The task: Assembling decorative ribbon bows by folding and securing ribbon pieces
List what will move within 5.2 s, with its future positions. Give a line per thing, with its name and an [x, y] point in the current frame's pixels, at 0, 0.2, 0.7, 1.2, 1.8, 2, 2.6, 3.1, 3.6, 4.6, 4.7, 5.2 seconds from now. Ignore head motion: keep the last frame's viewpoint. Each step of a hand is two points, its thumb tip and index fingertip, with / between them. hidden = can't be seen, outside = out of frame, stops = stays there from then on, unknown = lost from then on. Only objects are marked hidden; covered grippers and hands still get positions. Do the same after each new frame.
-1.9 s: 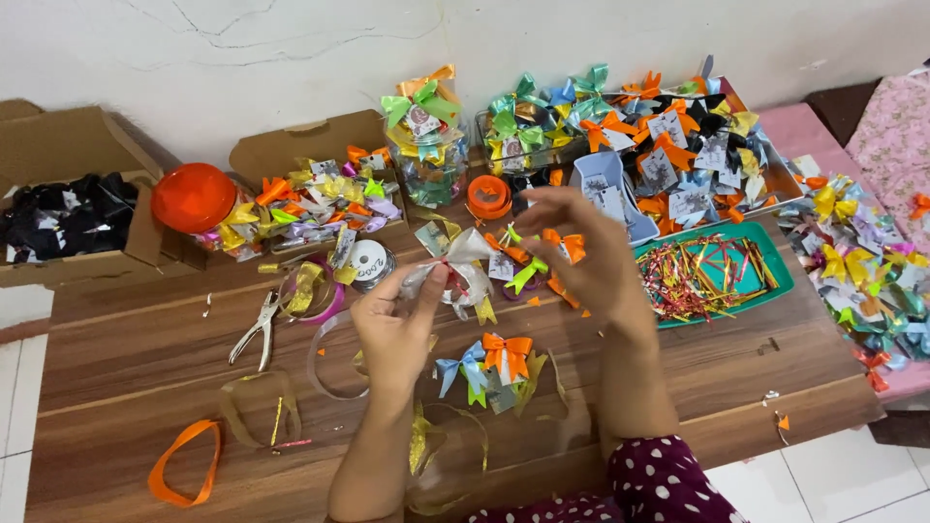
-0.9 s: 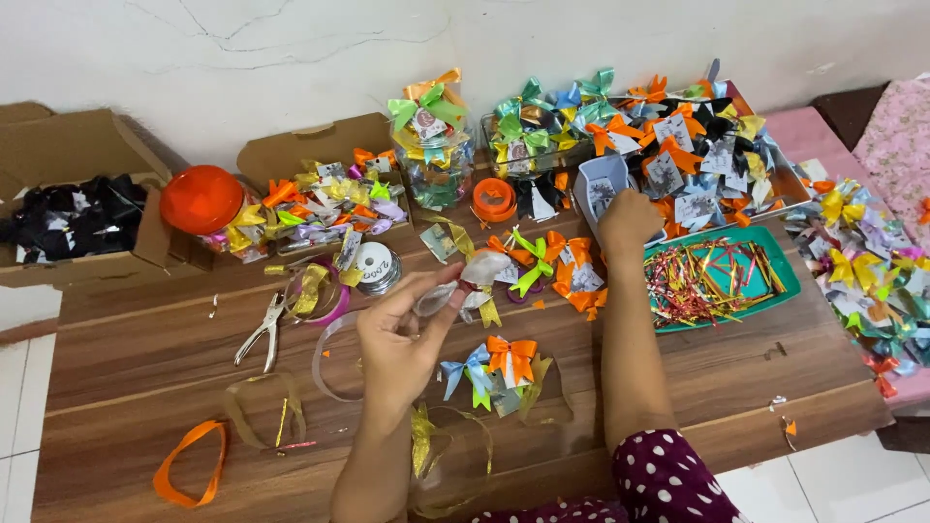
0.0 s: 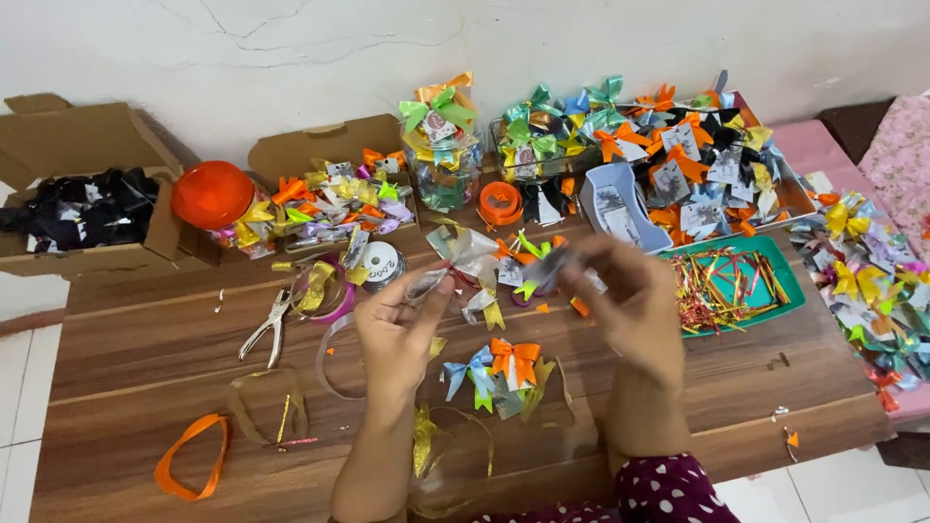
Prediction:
sheer silver ribbon bow: [455, 267] [448, 269] [445, 267] [442, 264] [450, 266] [450, 266] [449, 272] [461, 278] [479, 277] [481, 296] stops
small printed paper tag: [545, 269] [486, 306] [475, 302] [473, 292] [479, 298] [481, 294] [479, 289] [485, 290] [493, 317] [510, 326] [516, 329] [502, 328]
left hand: [445, 288]/[443, 271] [440, 284]/[436, 270] [429, 280]/[437, 276] [426, 279]/[432, 271] [439, 281]/[443, 279] [432, 283]/[439, 278] [442, 292]/[442, 280] [455, 302]/[465, 287] [476, 304]/[489, 303] [502, 308]/[491, 293] [498, 313]/[492, 298] [492, 303]/[494, 299]
right hand: [555, 271]/[555, 274] [507, 309]/[500, 303] [494, 303]/[491, 298] [490, 307]/[488, 260] [499, 305]/[506, 286] [502, 298]/[506, 279] [504, 295]/[503, 272] [499, 296]/[508, 277] [500, 284]/[482, 288] [505, 277]/[494, 283] [517, 278]/[497, 284] [515, 296]/[493, 295]

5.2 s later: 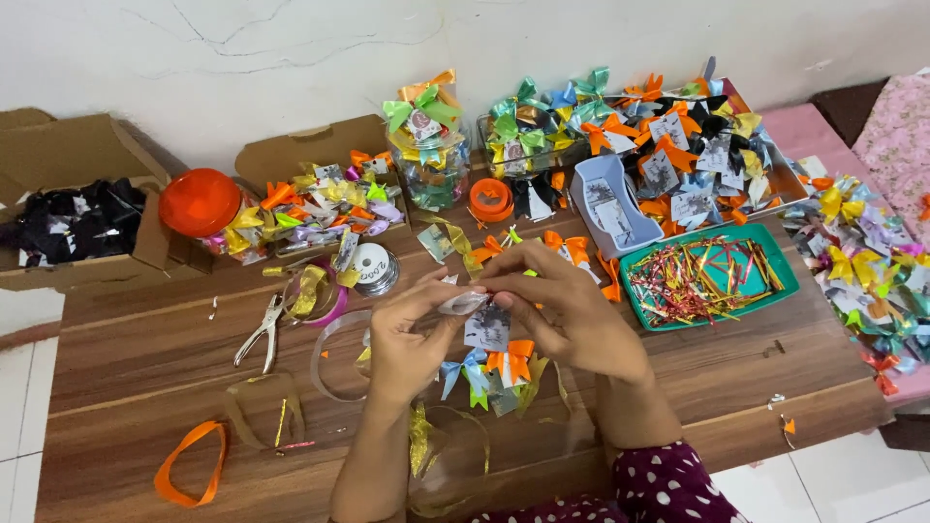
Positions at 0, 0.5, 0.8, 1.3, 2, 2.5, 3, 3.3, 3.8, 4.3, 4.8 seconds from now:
sheer silver ribbon bow: [471, 299] [469, 286] [470, 288] [476, 279] [474, 275] [464, 275] [450, 259] [458, 261] [482, 226] [697, 88] hidden
small printed paper tag: [487, 327] [487, 317] [486, 320] [494, 308] [497, 288] [491, 289] [478, 276] [468, 273] [497, 243] hidden hidden
left hand: [477, 301]/[478, 298] [466, 291]/[466, 285] [467, 290]/[470, 285] [456, 281]/[465, 271] [476, 297]/[454, 286] [477, 288]/[467, 284] [449, 272]/[447, 266] [444, 270]/[439, 273] [401, 265]/[398, 232] [416, 284]/[402, 244] [424, 279]/[416, 244]
right hand: [497, 294]/[476, 294] [489, 288]/[478, 276] [486, 292]/[477, 273] [495, 292]/[491, 242] [500, 285]/[514, 206] [483, 303]/[493, 216] [483, 288]/[488, 207] [482, 287]/[493, 198] [516, 251]/[525, 184] [727, 101]/[726, 89] [697, 130]/[696, 83]

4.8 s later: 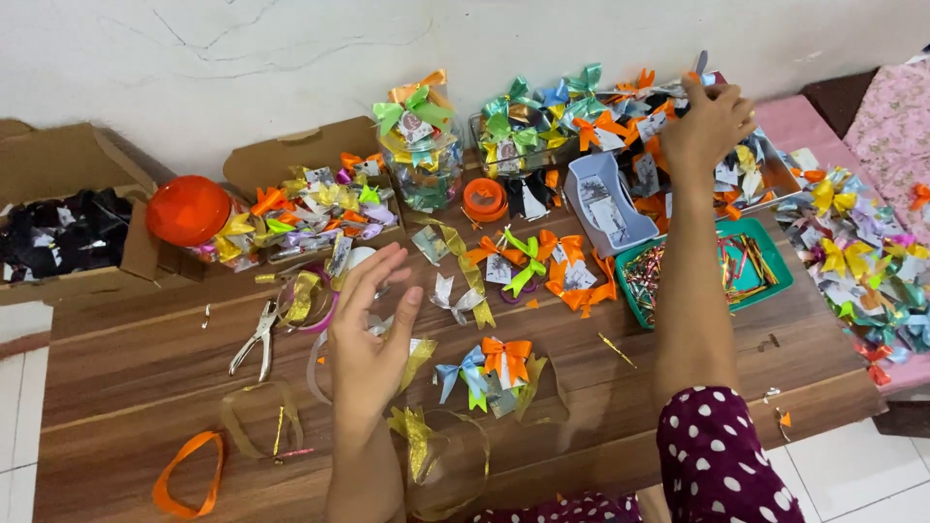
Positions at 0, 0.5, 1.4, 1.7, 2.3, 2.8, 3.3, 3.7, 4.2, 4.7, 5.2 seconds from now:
sheer gold ribbon strip: [468, 269] [468, 269] [447, 276] [461, 243] [439, 324] [501, 316] [438, 251] [440, 290] [434, 266] [442, 269] [433, 275]
left hand: [414, 289]/[405, 253] [390, 294]/[380, 262] [450, 300]/[452, 281] [476, 318]/[454, 265] [466, 314]/[471, 328] [457, 368]/[472, 373] [412, 304]/[418, 296] [424, 282]/[419, 275] [456, 298]/[442, 282] [435, 295]/[438, 287] [453, 305]/[441, 285]
right hand: [687, 126]/[685, 78] [495, 264]/[479, 254] [451, 262]/[454, 256] [461, 271]/[473, 267] [534, 233]/[551, 190] [574, 228]/[536, 219] [503, 259]/[496, 251] [463, 310]/[473, 297] [463, 291]/[469, 260] [458, 292]/[457, 285] [461, 296]/[466, 295]

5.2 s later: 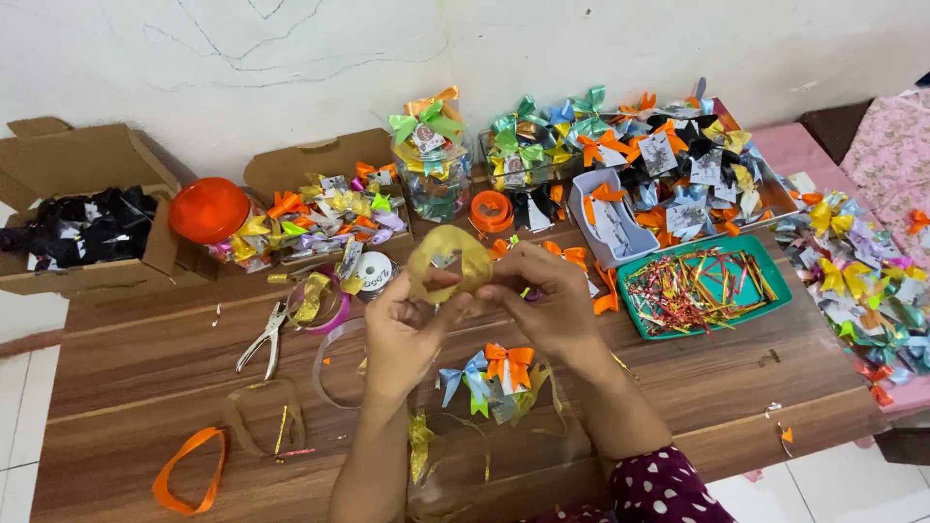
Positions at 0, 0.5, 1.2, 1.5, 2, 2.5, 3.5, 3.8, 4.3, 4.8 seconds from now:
sheer gold ribbon strip: [450, 261] [460, 264] [466, 260] [485, 272] [462, 290] [475, 275] [485, 269] [476, 264] [469, 265] [479, 273]
left hand: [466, 298]/[454, 278] [462, 294]/[460, 282] [469, 296]/[464, 279] [480, 302]/[475, 289] [445, 284]/[441, 271] [448, 316]/[441, 314] [480, 306]/[464, 278] [467, 308]/[455, 284] [473, 299]/[462, 283] [498, 323]/[492, 284]
right hand: [474, 288]/[479, 286] [478, 289]/[483, 292] [488, 274]/[485, 246] [510, 268]/[502, 226] [486, 289]/[488, 240] [508, 274]/[512, 209] [501, 273]/[523, 204] [531, 283]/[533, 204] [529, 266]/[516, 229] [509, 267]/[519, 217]

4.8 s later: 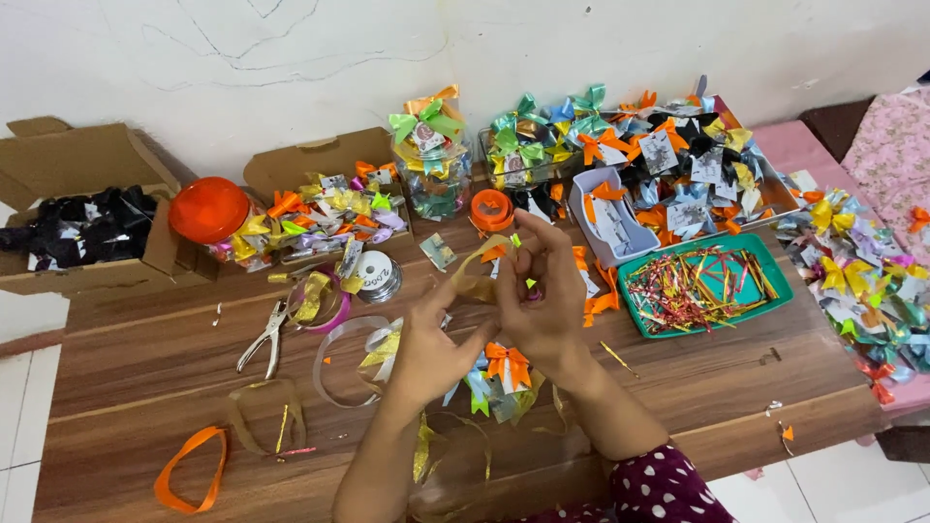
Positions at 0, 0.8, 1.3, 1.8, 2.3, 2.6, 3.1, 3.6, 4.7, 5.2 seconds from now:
sheer gold ribbon strip: [480, 272] [444, 265] [453, 268] [468, 285] [472, 290] [465, 302] [470, 301] [461, 297] [467, 305] [477, 303]
left hand: [499, 322]/[492, 283] [460, 291]/[446, 262] [463, 294]/[455, 263] [467, 300]/[457, 279] [483, 311]/[477, 283] [474, 306]/[467, 289] [485, 308]/[479, 297] [477, 305]/[470, 285] [486, 308]/[469, 291] [489, 312]/[480, 295]
right hand: [510, 265]/[519, 215] [494, 293]/[488, 223] [487, 306]/[491, 218] [485, 299]/[491, 216] [486, 289]/[472, 244] [492, 296]/[480, 304] [508, 282]/[479, 305] [514, 277]/[485, 310] [513, 273]/[482, 306] [506, 288]/[490, 279]

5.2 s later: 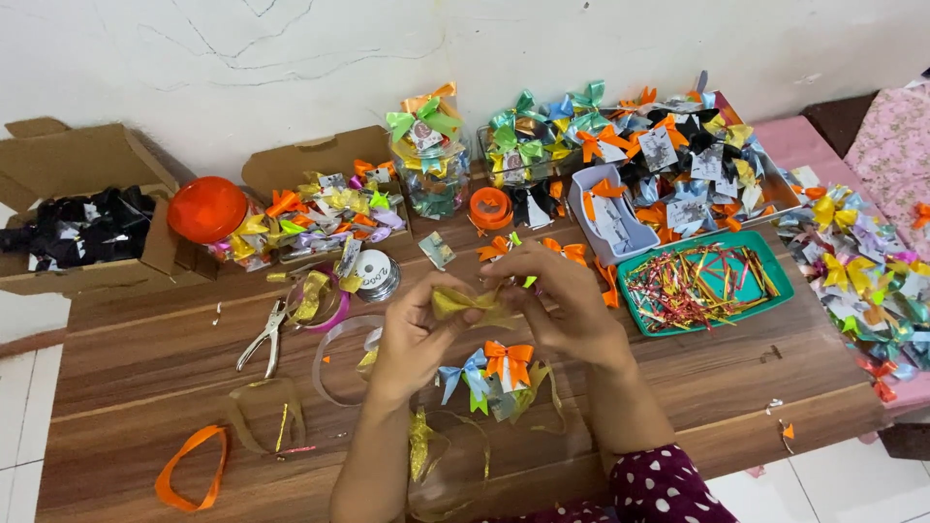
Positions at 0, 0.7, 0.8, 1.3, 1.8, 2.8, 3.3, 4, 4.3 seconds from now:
sheer gold ribbon strip: [471, 302] [462, 306] [465, 312] [466, 302] [484, 306] [478, 306] [464, 299] stops
left hand: [484, 311]/[474, 294] [484, 312]/[473, 297] [484, 316]/[474, 301] [487, 312]/[474, 287] [493, 323]/[477, 318] [486, 315]/[476, 313] [471, 303]/[461, 298] [457, 288]/[450, 286] [470, 299]/[464, 295]
right hand: [499, 287]/[483, 278] [489, 304]/[483, 305] [486, 302]/[482, 301] [484, 302]/[481, 308] [501, 309]/[483, 266] [490, 311]/[477, 296] [475, 302]/[489, 240] [466, 315]/[486, 255] [477, 294]/[490, 257]

